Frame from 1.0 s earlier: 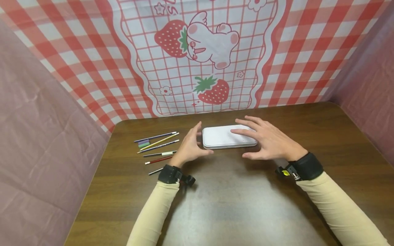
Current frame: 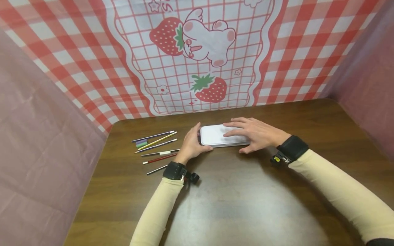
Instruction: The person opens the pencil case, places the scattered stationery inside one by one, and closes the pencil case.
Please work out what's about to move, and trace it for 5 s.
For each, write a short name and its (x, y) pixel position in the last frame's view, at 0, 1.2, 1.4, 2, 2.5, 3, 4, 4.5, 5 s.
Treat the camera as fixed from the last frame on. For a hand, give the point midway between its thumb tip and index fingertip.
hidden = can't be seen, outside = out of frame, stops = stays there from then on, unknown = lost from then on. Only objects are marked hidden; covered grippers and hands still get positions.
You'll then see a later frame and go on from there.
right hand: (235, 144) (232, 142) (231, 142) (228, 142) (228, 142) (226, 142) (225, 141) (225, 135) (227, 124)

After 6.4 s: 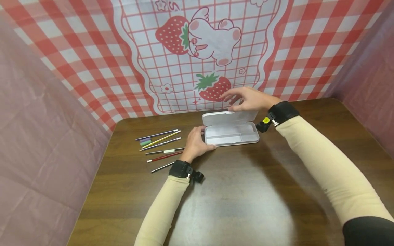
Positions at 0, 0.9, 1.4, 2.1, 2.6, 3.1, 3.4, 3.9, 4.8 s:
right hand: (228, 105) (246, 119) (263, 118) (259, 123) (257, 125) (255, 127) (255, 127) (261, 122) (255, 130)

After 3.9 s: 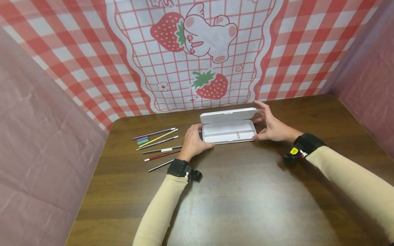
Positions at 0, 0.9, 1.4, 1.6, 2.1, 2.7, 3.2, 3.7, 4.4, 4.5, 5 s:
right hand: (258, 120) (253, 127) stops

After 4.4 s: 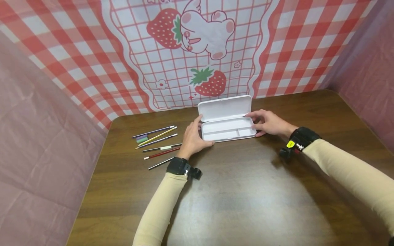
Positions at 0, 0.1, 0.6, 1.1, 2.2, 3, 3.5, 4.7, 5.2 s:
left hand: (211, 129) (211, 129) (213, 130) (214, 134) (202, 130) (176, 125) (160, 126) (151, 136) (151, 138)

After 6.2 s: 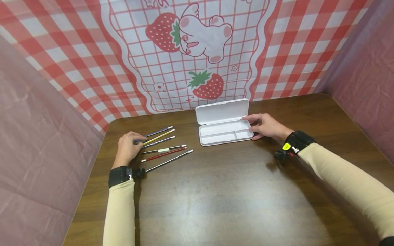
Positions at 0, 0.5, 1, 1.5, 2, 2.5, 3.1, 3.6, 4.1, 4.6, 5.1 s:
purple and green eraser: (137, 142) (137, 142) (137, 139) (133, 133) (134, 131) (141, 131) (151, 128) (163, 128) (173, 128) (180, 129) (188, 130)
left hand: (149, 140) (149, 140) (149, 139) (144, 133) (143, 131) (150, 130) (160, 128) (172, 127) (182, 128) (189, 130) (197, 131)

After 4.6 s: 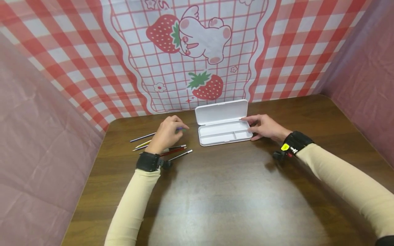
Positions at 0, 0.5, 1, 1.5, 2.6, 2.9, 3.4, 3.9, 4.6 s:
purple and green eraser: (180, 129) (187, 131) (197, 132) (207, 134) (231, 137) (232, 137) (231, 137) hidden hidden
left hand: (189, 130) (197, 131) (205, 131) (216, 134) (236, 136) (237, 138) stops

